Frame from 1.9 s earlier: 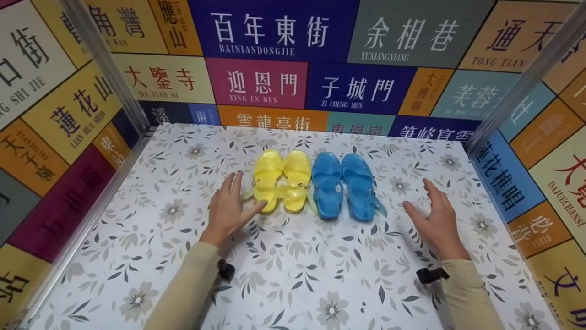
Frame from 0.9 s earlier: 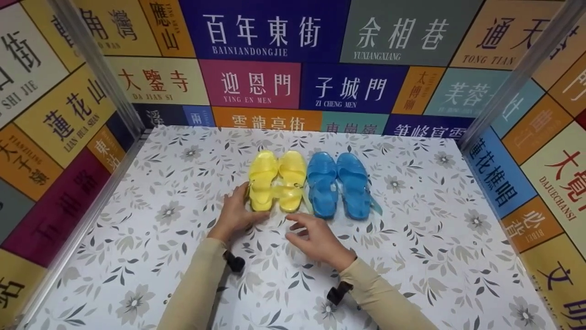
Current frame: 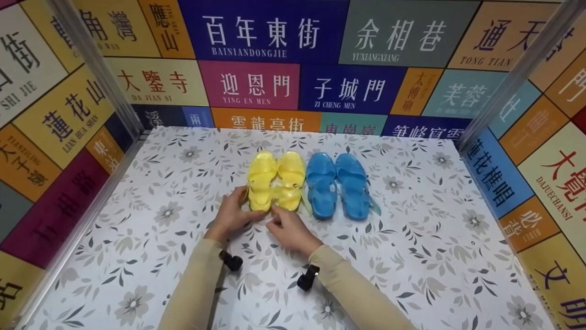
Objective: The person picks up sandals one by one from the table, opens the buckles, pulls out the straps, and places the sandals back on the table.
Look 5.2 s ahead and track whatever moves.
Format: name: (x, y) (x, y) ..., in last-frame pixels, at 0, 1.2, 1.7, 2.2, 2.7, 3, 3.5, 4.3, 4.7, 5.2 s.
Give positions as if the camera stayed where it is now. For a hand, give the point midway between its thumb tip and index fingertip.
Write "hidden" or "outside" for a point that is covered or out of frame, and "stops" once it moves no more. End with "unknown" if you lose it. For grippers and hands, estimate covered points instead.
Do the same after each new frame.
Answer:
yellow plastic sandal: (261, 182) (256, 198) (253, 208) stops
left hand: (264, 194) (258, 215) (256, 226) (254, 228) (246, 211) (252, 210) (256, 208) (253, 208) stops
right hand: (276, 208) (267, 223) (265, 234) (270, 236) (265, 212) (257, 212) stops

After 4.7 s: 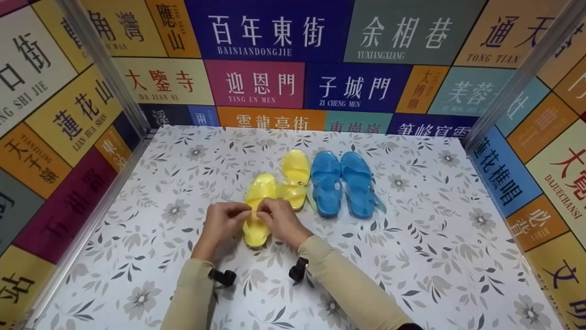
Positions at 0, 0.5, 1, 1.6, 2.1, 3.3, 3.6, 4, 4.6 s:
right hand: (264, 209) (264, 208) (257, 208) (258, 208) (249, 205) (255, 211) stops

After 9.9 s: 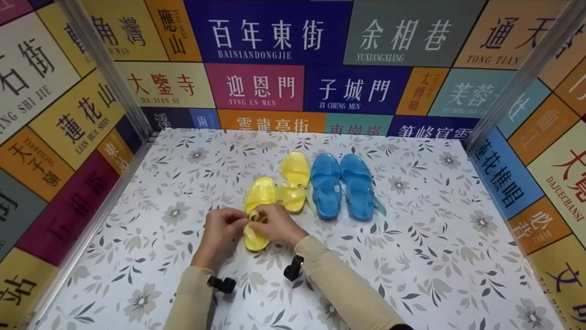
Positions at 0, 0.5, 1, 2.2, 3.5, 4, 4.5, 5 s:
left hand: (254, 214) (251, 218) (252, 218) (251, 215) (253, 209) (251, 203) (245, 196) (260, 210)

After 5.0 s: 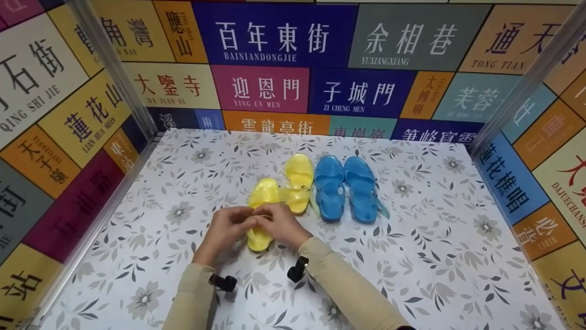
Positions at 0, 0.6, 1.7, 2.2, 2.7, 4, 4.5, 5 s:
right hand: (257, 212) (259, 213) (263, 212) (261, 212) (264, 212) (263, 214) (269, 212) (260, 215)

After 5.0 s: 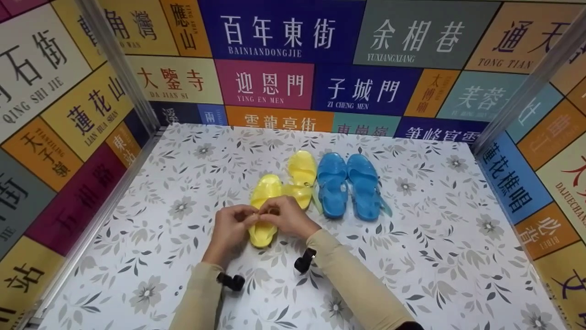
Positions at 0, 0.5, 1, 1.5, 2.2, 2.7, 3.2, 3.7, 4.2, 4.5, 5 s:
left hand: (265, 210) (262, 209) (264, 210) (263, 209) (263, 209) (264, 209) (263, 209) (261, 207) (259, 204) (254, 203) (258, 226)
right hand: (263, 211) (271, 211) (264, 212) (269, 212) (265, 212) (264, 211) (270, 211) (264, 214) (270, 202) (280, 201) (289, 230)

